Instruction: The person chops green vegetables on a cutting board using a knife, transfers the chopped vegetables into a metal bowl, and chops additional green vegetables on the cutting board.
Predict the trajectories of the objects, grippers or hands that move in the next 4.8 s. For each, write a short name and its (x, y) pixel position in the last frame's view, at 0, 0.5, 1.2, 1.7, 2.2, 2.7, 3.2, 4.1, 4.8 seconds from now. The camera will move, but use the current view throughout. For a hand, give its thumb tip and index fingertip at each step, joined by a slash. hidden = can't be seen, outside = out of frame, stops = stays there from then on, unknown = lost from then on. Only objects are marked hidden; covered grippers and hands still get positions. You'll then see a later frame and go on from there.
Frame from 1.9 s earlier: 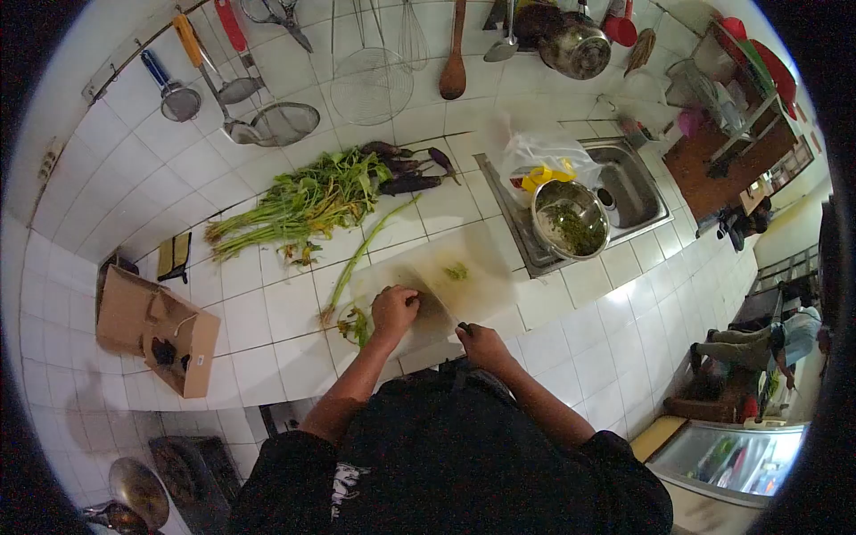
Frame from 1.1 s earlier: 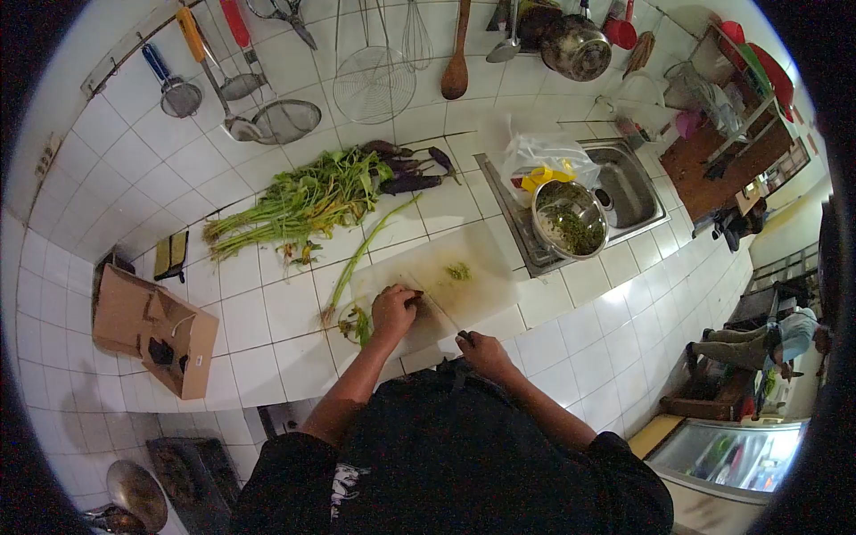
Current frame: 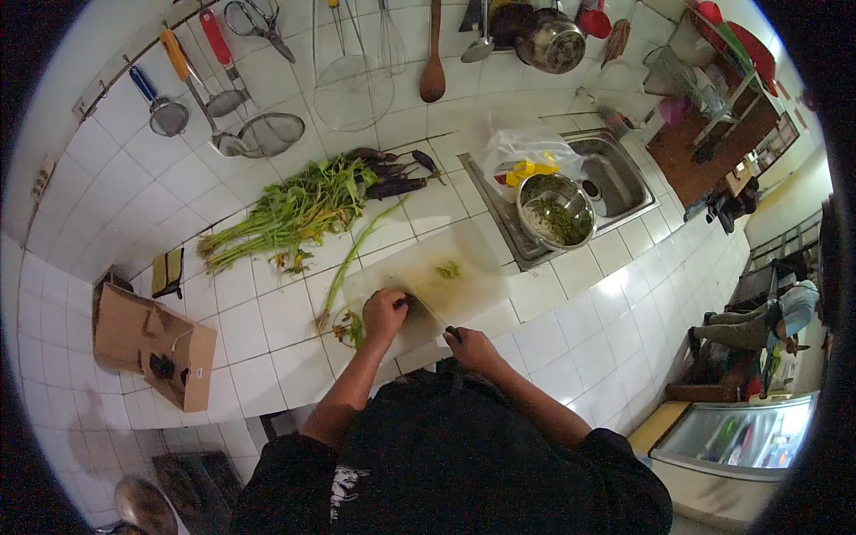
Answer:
kitchen knife with black handle: (429, 312) (430, 310) (432, 315) (452, 305) (444, 316) stops
right hand: (447, 335)/(456, 342) (449, 334)/(457, 339) (449, 339)/(458, 345) (468, 329)/(477, 336) (460, 338)/(470, 345) stops

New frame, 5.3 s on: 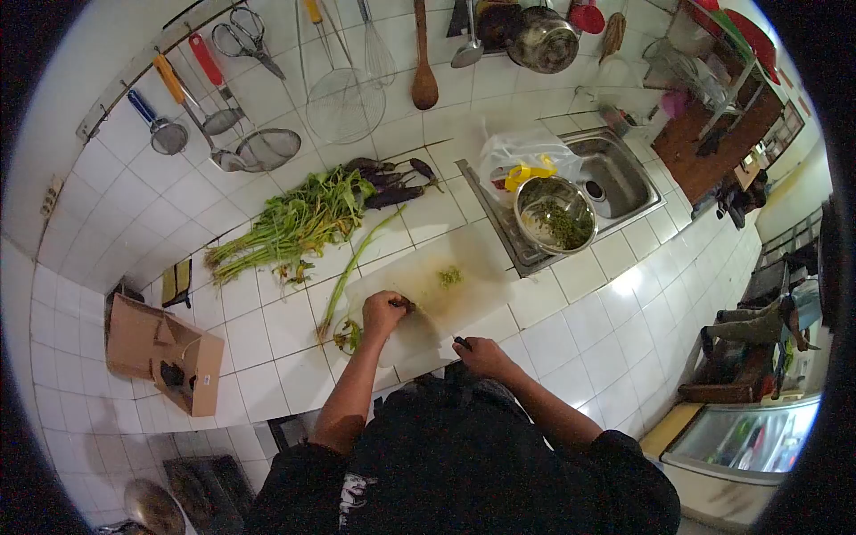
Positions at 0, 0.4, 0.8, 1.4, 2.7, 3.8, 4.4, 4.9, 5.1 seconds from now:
kitchen knife with black handle: (437, 325) (438, 324) (451, 311) (441, 326) (482, 307) (481, 282) (477, 277) (497, 261) (500, 257)
white plastic cutting board: (432, 292) (432, 292) (432, 292) (432, 292) (432, 292) (423, 295) (432, 288) (437, 273) (460, 255)
pile of chopped greens: (449, 276) (449, 276) (449, 276) (449, 276) (449, 276) (449, 276) (459, 273) (453, 253) (481, 238)
left hand: (403, 306)/(399, 299) (404, 307)/(400, 298) (412, 307)/(408, 302) (406, 322)/(401, 313) (457, 276)/(420, 234) (380, 321)/(351, 306) (377, 304)/(369, 295) (364, 289)/(353, 280) (389, 269)/(380, 263)
right hand: (455, 345)/(466, 352) (456, 343)/(466, 348) (468, 335)/(477, 341) (457, 346)/(468, 352) (503, 337)/(515, 337) (509, 301)/(517, 311) (508, 299)/(514, 311) (537, 292)/(537, 307) (541, 290)/(545, 306)

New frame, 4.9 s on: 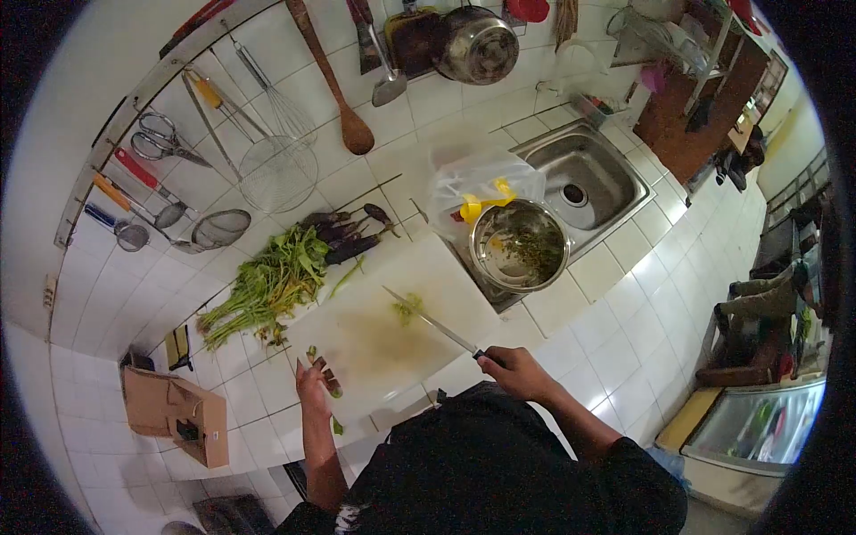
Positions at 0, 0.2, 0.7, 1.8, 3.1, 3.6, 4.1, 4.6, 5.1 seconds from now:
kitchen knife with black handle: (439, 326) (439, 325) (469, 299) (540, 255) (519, 252) (452, 278) (422, 298) (425, 299) (452, 320)
white plastic cutting board: (393, 332) (411, 314) (433, 304) (430, 290) (394, 340) (400, 354) (408, 347) stops
pile of chopped greens: (408, 308) (435, 289) (466, 276) hidden hidden hidden hidden hidden hidden
small green stalk piece: hidden hidden hidden hidden hidden hidden (328, 390) (315, 372) (394, 337)
left hand: (319, 361)/(311, 351) (337, 343)/(330, 335) (364, 319)/(359, 308) (368, 305)/(358, 288) (329, 368)/(322, 358) (320, 368)/(317, 363) (335, 399)/(326, 396) (318, 373)/(314, 371) (397, 340)/(394, 336)
right hand: (482, 358)/(489, 367) (484, 358)/(495, 368) (501, 335)/(510, 342) (555, 280)/(558, 296) (542, 292)/(548, 287) (484, 315)/(490, 306) (455, 330)/(466, 326) (459, 333)/(467, 327) (476, 342)/(481, 350)

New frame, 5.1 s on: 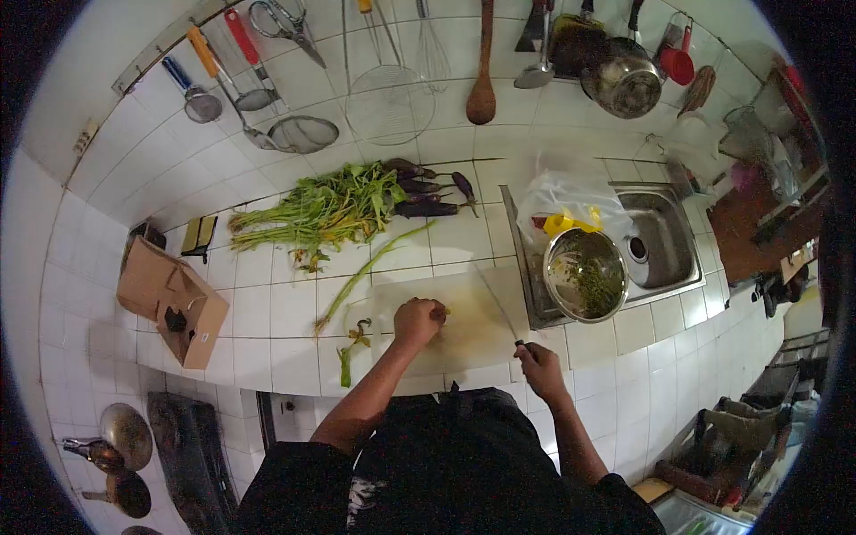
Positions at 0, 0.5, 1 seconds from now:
kitchen knife with black handle: (506, 318) (481, 341) (475, 341)
right hand: (520, 348)/(519, 357) (498, 364)/(501, 375) (492, 365)/(496, 375)

